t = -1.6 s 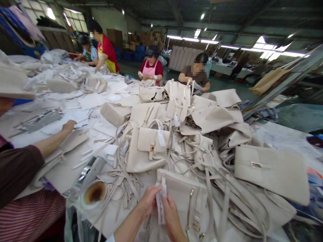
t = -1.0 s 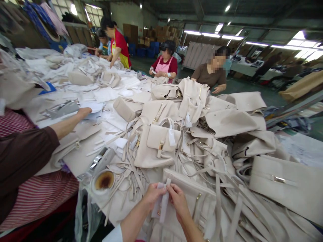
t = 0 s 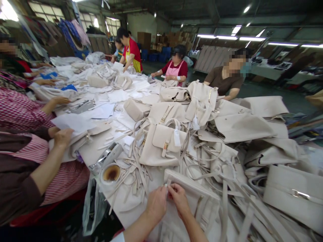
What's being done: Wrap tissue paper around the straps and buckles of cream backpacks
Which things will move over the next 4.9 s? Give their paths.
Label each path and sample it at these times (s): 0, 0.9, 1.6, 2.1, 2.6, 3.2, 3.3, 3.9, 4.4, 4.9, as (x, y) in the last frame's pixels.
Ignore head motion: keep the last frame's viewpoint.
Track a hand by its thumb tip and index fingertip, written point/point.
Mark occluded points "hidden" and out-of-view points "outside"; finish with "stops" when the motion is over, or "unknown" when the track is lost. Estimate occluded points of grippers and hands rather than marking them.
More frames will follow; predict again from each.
white tissue paper: (167, 192) (168, 195) (168, 195) (167, 190) (167, 188) (162, 206) (161, 205) (162, 205) (158, 209) (164, 202)
left hand: (167, 196)/(169, 193) (177, 191)/(170, 192) (175, 190)/(170, 190) (174, 187)/(168, 195) (170, 185)/(167, 193) (165, 186)/(165, 196) (164, 186)/(165, 196) (166, 187)/(166, 198) (163, 190)/(164, 201) (168, 194)/(166, 199)

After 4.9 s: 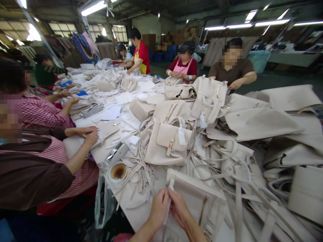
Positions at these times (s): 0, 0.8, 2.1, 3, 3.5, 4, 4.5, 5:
cream backpack with buckled straps: (193, 207) (191, 214) (191, 218) (191, 211) (191, 214) (192, 218) (194, 217) (195, 217)
white tissue paper: (169, 202) (166, 206) (166, 206) (172, 195) (173, 195) (177, 195) (176, 200) (176, 204)
left hand: (172, 193)/(170, 198) (167, 200)/(171, 206) (171, 213)/(170, 214) (174, 208)/(166, 210) (178, 208)/(168, 210) (177, 207)/(172, 210) (176, 215)/(175, 213) (174, 212)/(172, 219)
right hand: (170, 188)/(165, 194) (165, 205)/(166, 207) (168, 200)/(163, 202) outside outside unknown

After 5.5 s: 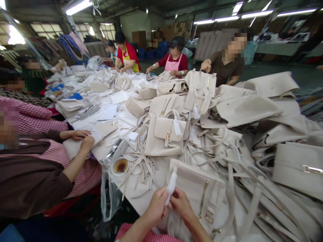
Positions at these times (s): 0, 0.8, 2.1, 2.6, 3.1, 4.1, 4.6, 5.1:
left hand: (170, 190)/(173, 190) (166, 192)/(158, 183) (164, 193)/(161, 195) (161, 191)/(161, 195) unknown
right hand: (167, 196)/(167, 194) (169, 188)/(161, 189) (168, 192)/(165, 186) (168, 192)/(164, 186) (166, 192)/(162, 189) (168, 189)/(164, 186) (165, 189)/(163, 188) (167, 189)/(165, 191)

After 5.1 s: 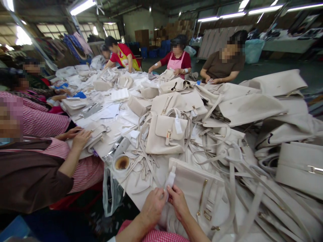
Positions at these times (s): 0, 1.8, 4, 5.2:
cream backpack with buckled straps: (193, 194) (189, 188) (192, 192) (191, 195)
right hand: (167, 185)/(166, 187) (211, 198)/(214, 199) unknown

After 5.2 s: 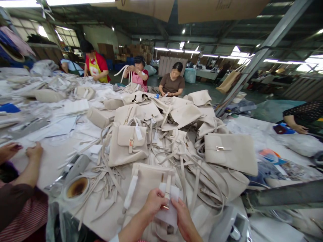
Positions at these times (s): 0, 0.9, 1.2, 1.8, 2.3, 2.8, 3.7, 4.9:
cream backpack with buckled straps: (150, 196) (151, 194) (152, 194) (151, 189) stops
white tissue paper: (169, 204) (168, 199) (171, 200) (166, 197) (167, 194) (169, 200) (168, 190) (168, 185)
left hand: (168, 201)/(164, 197) (172, 191)/(171, 192) (172, 191)/(170, 190) (171, 183)/(170, 189) (169, 188)/(168, 189) (171, 187)/(169, 193) (172, 184)/(170, 189) (172, 182)/(168, 190)
right hand: (171, 198)/(167, 195) (170, 193)/(168, 188) (178, 191)/(169, 193) (171, 184)/(170, 190) (169, 186)/(168, 192) (170, 187)/(169, 195) (164, 197)/(165, 183) outside

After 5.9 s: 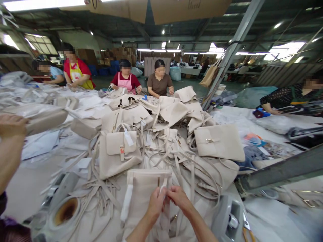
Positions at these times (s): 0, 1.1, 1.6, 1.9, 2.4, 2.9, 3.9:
cream backpack with buckled straps: (146, 200) (144, 203) (140, 205) (140, 204) (141, 203) (142, 206) (140, 210)
white tissue paper: (163, 192) (159, 193) (157, 207) (154, 209) (157, 207) stops
left hand: (164, 186)/(165, 196) (161, 188)/(159, 189) unknown
right hand: (165, 191)/(169, 197) (161, 193)/(159, 194) (154, 189)/(152, 192) (157, 181)/(153, 189) (154, 188)/(152, 185) (160, 197)/(155, 185) (153, 211)/(158, 211)

